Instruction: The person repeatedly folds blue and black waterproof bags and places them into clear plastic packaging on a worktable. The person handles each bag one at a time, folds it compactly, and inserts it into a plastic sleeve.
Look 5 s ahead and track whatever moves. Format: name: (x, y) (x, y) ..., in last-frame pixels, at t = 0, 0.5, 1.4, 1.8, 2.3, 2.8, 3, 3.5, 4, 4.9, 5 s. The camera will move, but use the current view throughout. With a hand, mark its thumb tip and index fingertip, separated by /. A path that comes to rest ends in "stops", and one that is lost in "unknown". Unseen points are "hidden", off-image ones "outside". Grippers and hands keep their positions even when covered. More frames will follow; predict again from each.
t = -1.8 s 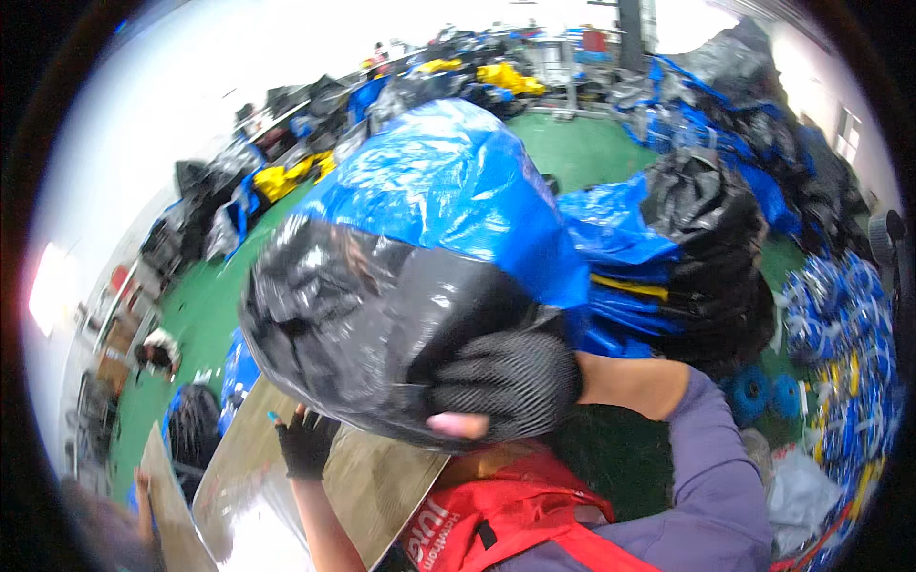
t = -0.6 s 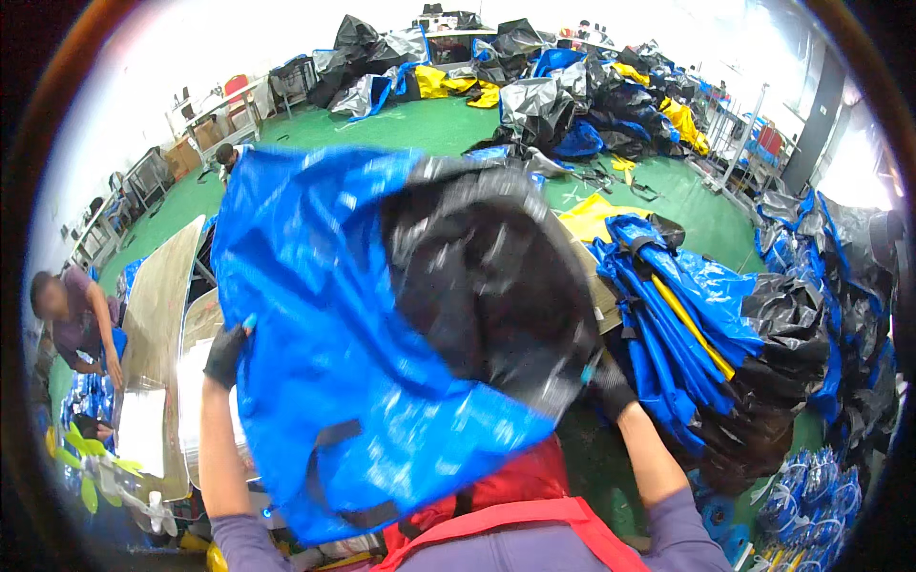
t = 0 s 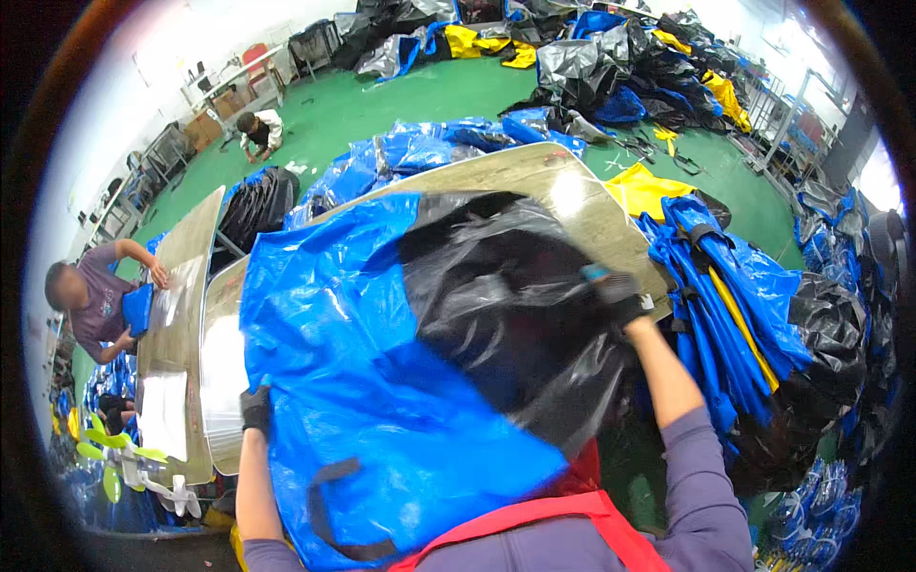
blue and black waterproof bag: (422, 357) (438, 356) (460, 340) (465, 337) (456, 329) (462, 325) (462, 317) (474, 303) (489, 329) (465, 342) (469, 339)
left hand: (267, 377)/(269, 387) (475, 420)/(490, 395) (513, 293)/(508, 253) (530, 318)/(533, 297) (303, 280)/(305, 283) (275, 272)/(251, 265) (375, 216)/(375, 180) (407, 198)/(396, 162) (475, 367)/(465, 323) (430, 438)/(431, 401) (545, 465)/(570, 441)
right hand: (577, 278)/(584, 275) (557, 236)/(568, 221) (578, 248)/(597, 248) (560, 255)/(568, 234) (569, 273)/(572, 241) (571, 211)/(586, 204) (549, 207)/(566, 212) (583, 191)/(591, 192) (639, 279)/(650, 254) (587, 256)/(588, 223) (542, 252)/(549, 217)

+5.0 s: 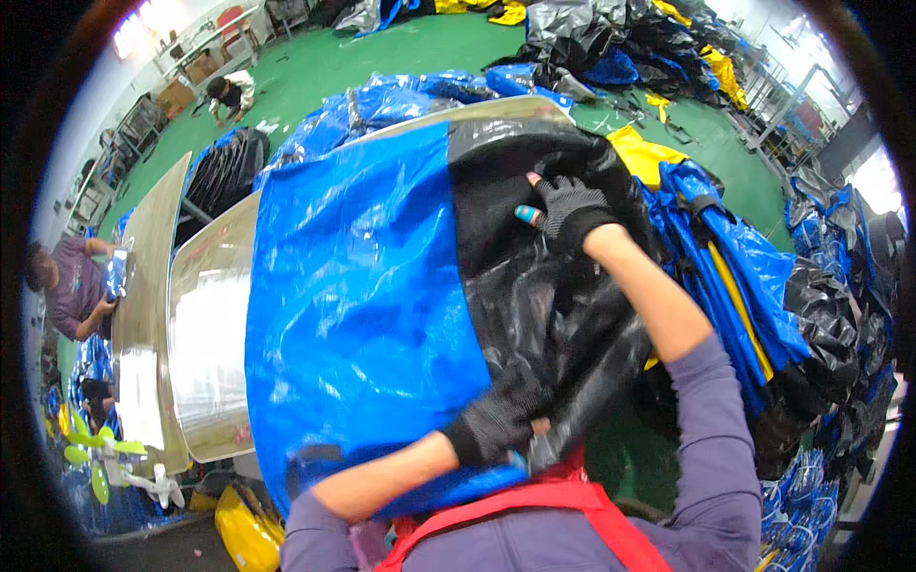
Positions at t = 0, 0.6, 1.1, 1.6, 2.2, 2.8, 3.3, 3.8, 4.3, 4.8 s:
blue and black waterproof bag: (444, 307) (437, 287) (443, 277) (450, 268) (449, 315) (454, 325) (465, 329) (457, 316) (485, 313) (427, 296)
left hand: (527, 445)/(554, 420) (269, 217)/(268, 218) (241, 202)/(217, 199) (521, 288)/(528, 242) (316, 263)/(307, 241) (356, 306)/(353, 256) (458, 328)/(459, 280) (475, 298)/(467, 243) (562, 334)/(562, 272) (283, 414)/(287, 387)
right hand: (526, 212)/(535, 173) (526, 238)/(535, 200) (568, 229)/(566, 206) (553, 130)/(559, 124) (573, 268)/(558, 249) (523, 300)/(513, 237) (611, 235)/(628, 210) (567, 251)/(563, 208) (621, 378)/(613, 361) (540, 265)/(563, 259)

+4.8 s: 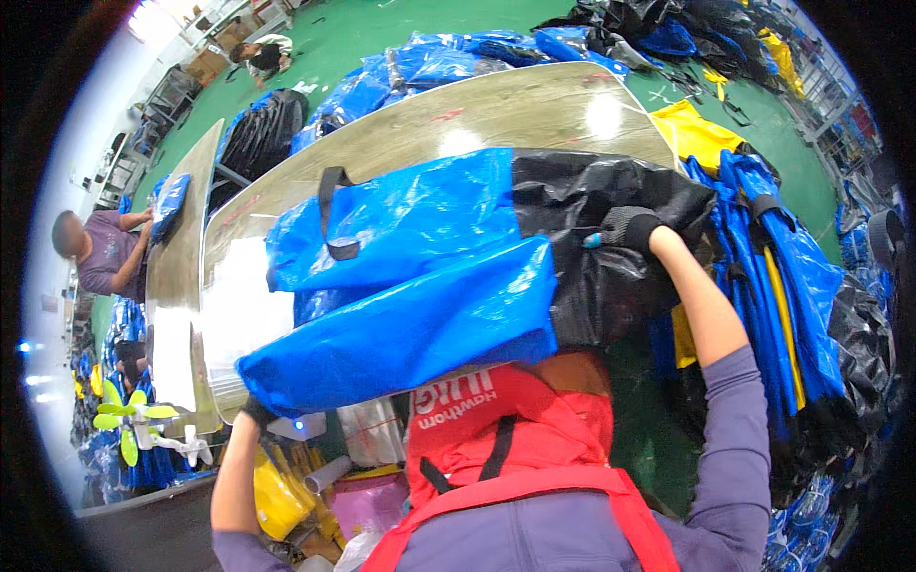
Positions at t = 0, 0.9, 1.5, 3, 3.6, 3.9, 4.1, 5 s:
blue and black waterproof bag: (465, 272) (497, 281) (519, 279) (486, 308) (508, 298) (453, 320) (444, 325) (424, 324)
left hand: (312, 384)/(317, 357) (412, 289)/(412, 246) (540, 278)/(563, 237) (499, 309)/(502, 259) (591, 314)/(580, 251) (553, 388)/(569, 344) (472, 345)/(473, 293) (276, 360)/(293, 348)
right hand: (587, 246)/(611, 240) (616, 283)/(629, 266) (607, 343)/(608, 310) (574, 240)/(603, 231) (696, 268)/(710, 256) (507, 321)/(506, 267) (491, 370)/(483, 299) (408, 328)/(403, 289)

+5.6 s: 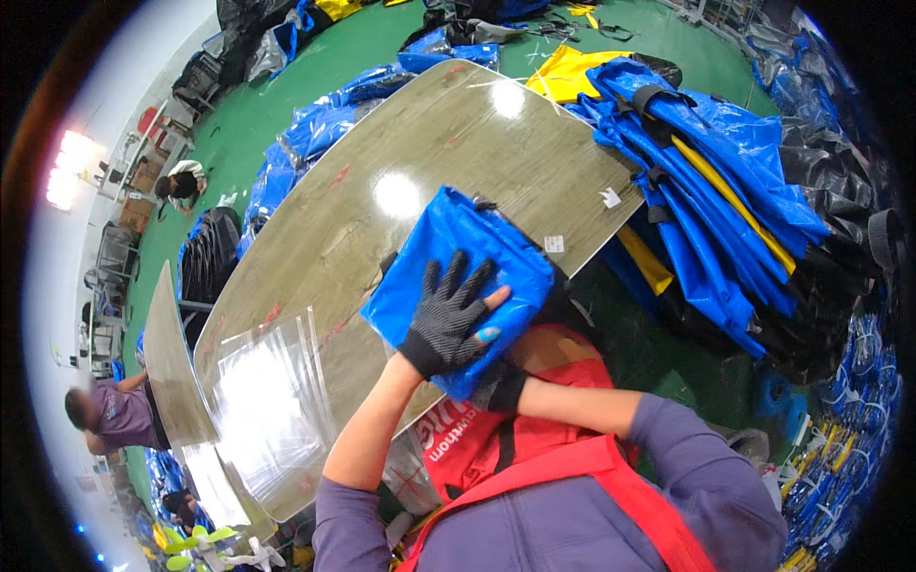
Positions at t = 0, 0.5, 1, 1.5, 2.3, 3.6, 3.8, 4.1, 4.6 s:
blue and black waterproof bag: (461, 286) (468, 283) (525, 227) (506, 313) (463, 415) (474, 395) stops
clear plastic sleeve: hidden hidden (282, 403) (334, 370) (341, 380) (360, 325) (355, 331) (354, 333) (363, 330)
left hand: (497, 336)/(505, 292) (498, 263)/(504, 225) (488, 322)/(449, 306) (437, 366)/(421, 342) (404, 400)/(399, 388) (432, 392)/(394, 366) (429, 392)/(393, 368) (405, 382)/(390, 371) (402, 388)/(396, 386)
right hand: (440, 382)/(425, 353) (516, 314)/(524, 266) (589, 288)/(572, 271) (569, 306)/(547, 291) (468, 306)/(466, 306) (465, 301)/(471, 307) (461, 282)/(462, 286) (473, 290)/(474, 283) (473, 311)/(467, 301)

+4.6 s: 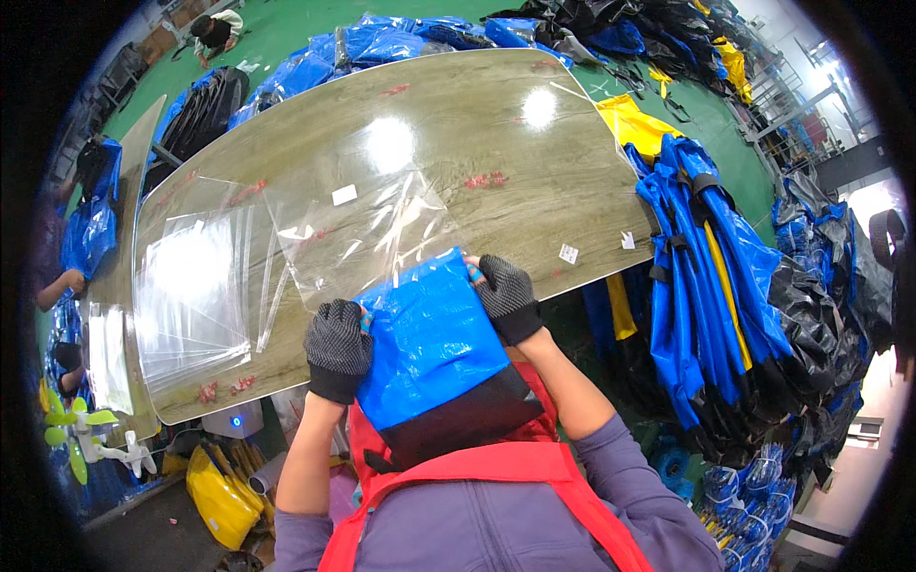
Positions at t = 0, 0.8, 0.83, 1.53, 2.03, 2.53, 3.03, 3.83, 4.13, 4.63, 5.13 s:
blue and black waterproof bag: (444, 357) (439, 364) (439, 364) (456, 365) (442, 370) (452, 371) (455, 371) (430, 367) (451, 386) (450, 370) (456, 381)
clear plastic sleeve: (372, 243) (405, 236) (407, 236) (431, 285) (411, 270) (433, 282) (434, 287) (413, 268) (442, 295) (441, 286) (456, 315)
left hand: (366, 323)/(359, 319) (350, 337)/(351, 325) (349, 335)/(350, 326) (374, 353)/(371, 352) (375, 367)/(384, 354) (388, 378)/(366, 364) (376, 370)/(374, 352) (369, 393)/(358, 367) (408, 414)/(401, 381) (403, 416)/(396, 378) (372, 375)/(394, 364)
right hand: (473, 277)/(469, 265) (467, 312)/(460, 309) (467, 310)/(462, 307) (510, 368)/(496, 347) (497, 373)/(496, 349) (495, 393)/(491, 365) (502, 373)/(502, 341) (488, 427)/(488, 390) (501, 369)/(492, 353) (502, 389)/(483, 367) (516, 360)/(497, 339)

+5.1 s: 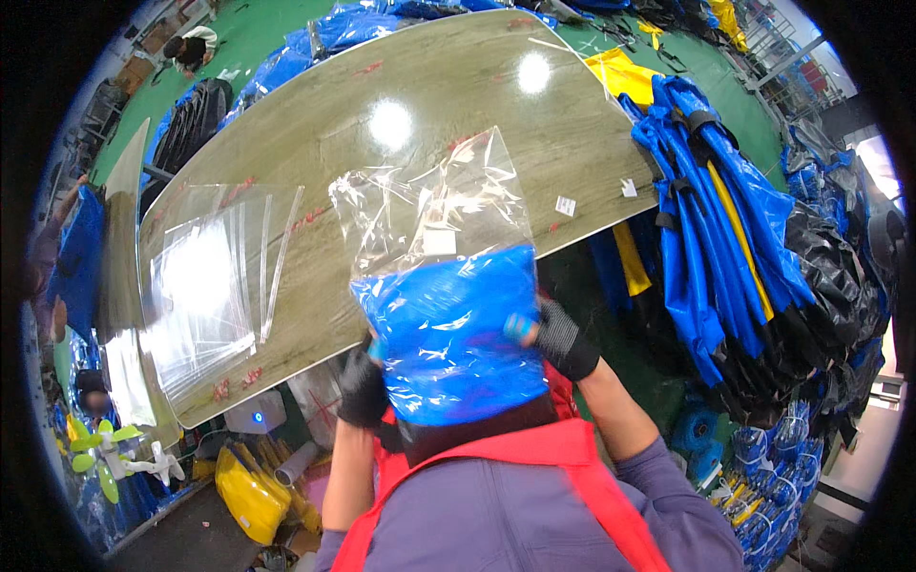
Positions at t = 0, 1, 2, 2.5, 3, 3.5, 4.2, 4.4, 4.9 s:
blue and black waterproof bag: (458, 350) (451, 356) (454, 354) (440, 361) (428, 344) (411, 314) (423, 357) (414, 343) (393, 351)
clear plastic sleeve: (444, 279) (441, 316) (450, 326) (435, 333) (417, 328) (416, 331) (424, 369) (415, 355) (391, 327)
left hand: (372, 352)/(397, 339) (412, 417)/(400, 377) (347, 369)/(353, 371) (363, 355)/(375, 331) (389, 389)/(376, 354) (337, 299)/(331, 260) (337, 296)/(328, 281) (316, 272)/(323, 267) (308, 133)/(322, 146)
right hand: (516, 322)/(498, 302) (509, 423)/(497, 397) (510, 363)/(493, 344) (490, 351)/(477, 330) (512, 299)/(484, 281) (475, 301)/(495, 173) (490, 299)/(485, 270) (493, 264)/(487, 242) (406, 154)/(415, 158)

